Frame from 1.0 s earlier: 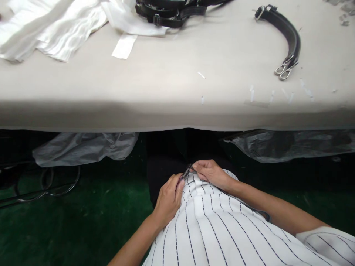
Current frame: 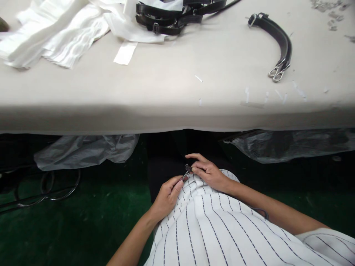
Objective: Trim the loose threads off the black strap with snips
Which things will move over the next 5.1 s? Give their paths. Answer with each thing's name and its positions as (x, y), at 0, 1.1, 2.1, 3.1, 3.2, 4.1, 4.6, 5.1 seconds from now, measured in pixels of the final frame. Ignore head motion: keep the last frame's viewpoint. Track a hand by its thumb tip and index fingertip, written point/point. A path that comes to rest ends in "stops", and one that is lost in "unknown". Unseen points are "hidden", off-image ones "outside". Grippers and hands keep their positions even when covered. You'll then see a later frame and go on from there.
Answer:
pink-handled snips: (184, 176) (185, 176) (182, 183) (184, 180) (184, 181) (180, 178) (188, 177) (186, 179)
black strap: (189, 168) (191, 169) (190, 171) (190, 174) (190, 174) (189, 170) (189, 185) (188, 186)
left hand: (183, 181)/(188, 176) (184, 181)/(190, 179) (187, 186)/(190, 177) (185, 186)/(189, 185) (186, 186)/(189, 184) (188, 179)/(187, 170) (186, 186)/(188, 187) (184, 187)/(184, 192)
right hand: (193, 168)/(191, 175) (194, 168)/(191, 176) (192, 169)/(192, 180) (191, 174)/(191, 182) (191, 173)/(191, 182) (190, 175)/(188, 182) (189, 184)/(198, 190) (189, 187)/(196, 192)

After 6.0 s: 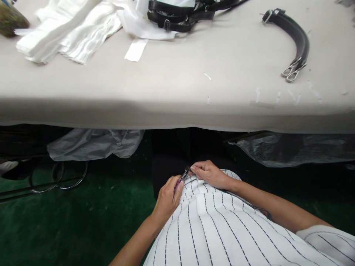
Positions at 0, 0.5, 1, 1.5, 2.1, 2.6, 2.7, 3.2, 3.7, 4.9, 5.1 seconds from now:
pink-handled snips: (180, 180) (184, 175) (185, 175) (186, 178) (186, 179) (186, 178) (186, 178) (186, 177) (185, 179) (187, 178) (188, 178)
black strap: (189, 170) (191, 167) (191, 169) (192, 171) (193, 174) (191, 173) (191, 173) (193, 172) (191, 171) (190, 182) (190, 184)
left hand: (182, 183)/(184, 178) (185, 180)/(187, 174) (183, 179)/(190, 181) (187, 183)/(191, 179) (186, 183)/(191, 183) (185, 183)/(190, 184) (186, 183)/(190, 183) (187, 180)/(193, 181) (188, 182)/(190, 180) (187, 183)/(188, 187) (187, 186)/(186, 189)
right hand: (190, 167)/(190, 176) (190, 168)/(195, 178) (193, 171)/(190, 176) (194, 171)/(193, 180) (195, 174)/(194, 183) (194, 174)/(194, 183) (194, 175)/(195, 182) (196, 171)/(194, 180) (194, 174)/(194, 181) (192, 182)/(200, 188) (192, 186)/(200, 190)

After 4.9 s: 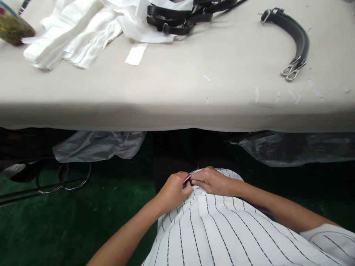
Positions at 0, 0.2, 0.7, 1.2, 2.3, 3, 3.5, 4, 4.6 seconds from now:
pink-handled snips: (187, 178) (189, 179) (188, 183) (184, 173) (183, 178) (183, 179) (185, 179) (177, 170) (185, 178)
black strap: (191, 183) (191, 185) (191, 187) (191, 179) (191, 168) (191, 167) (191, 173) (189, 176) (190, 181)
left hand: (188, 184)/(189, 187) (188, 186)/(187, 190) (188, 190)/(185, 192) (186, 177)/(186, 185) (185, 183)/(188, 179) (187, 182)/(191, 176) (187, 183)/(191, 178) (178, 177)/(182, 174) (186, 181)/(190, 183)
right hand: (193, 183)/(201, 188) (192, 186)/(201, 190) (193, 191)/(203, 193) (192, 181)/(195, 188) (192, 169)/(190, 177) (194, 172)/(189, 177) (193, 175)/(190, 182) (192, 178)/(192, 187) (191, 182)/(196, 188)

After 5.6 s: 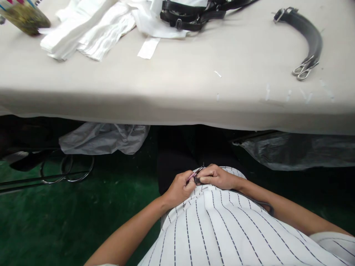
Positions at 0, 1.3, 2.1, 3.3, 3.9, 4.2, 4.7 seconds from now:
pink-handled snips: (193, 174) (190, 165) (188, 174) (185, 170) (192, 171) (193, 174) (189, 174)
black strap: (197, 180) (195, 168) (196, 167) (192, 168) (193, 177) stops
left hand: (194, 180)/(192, 185) (188, 170)/(193, 174) (189, 177)/(192, 178) (193, 172)/(193, 166) (189, 178)/(190, 182) (190, 180)/(190, 184) (192, 179)/(191, 185)
right hand: (201, 181)/(203, 187) (200, 169)/(194, 171) (199, 170)/(193, 172) (198, 172)/(193, 174) (196, 179)/(196, 183) (196, 179)/(201, 187) (194, 180)/(199, 187)

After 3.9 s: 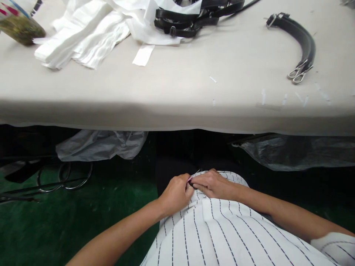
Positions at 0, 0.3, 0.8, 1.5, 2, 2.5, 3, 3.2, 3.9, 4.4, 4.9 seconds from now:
pink-handled snips: (191, 178) (192, 181) (187, 181) (189, 182) (189, 176) (188, 171) (186, 165) (186, 164) (191, 173) stops
black strap: (192, 184) (193, 187) (192, 185) (192, 186) (194, 181) (196, 172) (195, 168) (196, 166) (199, 163) (198, 165) (198, 167)
left hand: (188, 185)/(189, 190) (189, 187)/(189, 192) (191, 186)/(190, 192) (190, 189)/(195, 193) (193, 182)/(195, 189) (191, 173)/(189, 181) (192, 166)/(193, 175) (191, 163)/(195, 172) (192, 178)/(195, 182) stops
right hand: (194, 186)/(195, 190) (195, 187)/(200, 195) (192, 187)/(198, 195) (191, 187)/(197, 196) (195, 180)/(196, 188) (195, 175)/(190, 170) (196, 168)/(192, 169) (197, 165)/(197, 172) (201, 163)/(201, 169) (200, 166)/(194, 165) (199, 167)/(194, 165)

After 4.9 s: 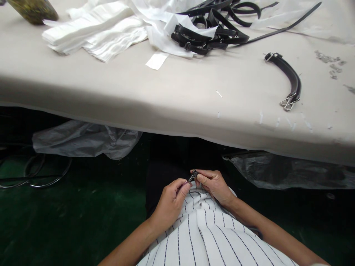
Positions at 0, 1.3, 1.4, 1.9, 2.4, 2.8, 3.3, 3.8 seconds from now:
pink-handled snips: (189, 180) (185, 181) (185, 183) (182, 184) (180, 172) (199, 163) (214, 159) (196, 147)
black strap: (195, 174) (194, 183) (193, 187) (193, 190) (194, 180) (211, 173) (228, 166) (234, 173)
silver metal buckle: hidden hidden hidden (190, 189) (190, 179) (209, 171) (224, 163) (203, 145)
left hand: (190, 184)/(193, 189) (185, 186)/(188, 183) (184, 189)/(187, 186) (187, 189)/(186, 194) (190, 176)/(187, 178) (210, 170)/(208, 165) (227, 168)/(221, 168) (210, 151)/(204, 152)
right hand: (197, 175)/(191, 172) (192, 185)/(191, 186) (190, 188)/(189, 194) (196, 191)/(193, 195) (196, 180)/(188, 179) (218, 171)/(201, 166) (239, 169)/(219, 167) (243, 175)/(229, 177)

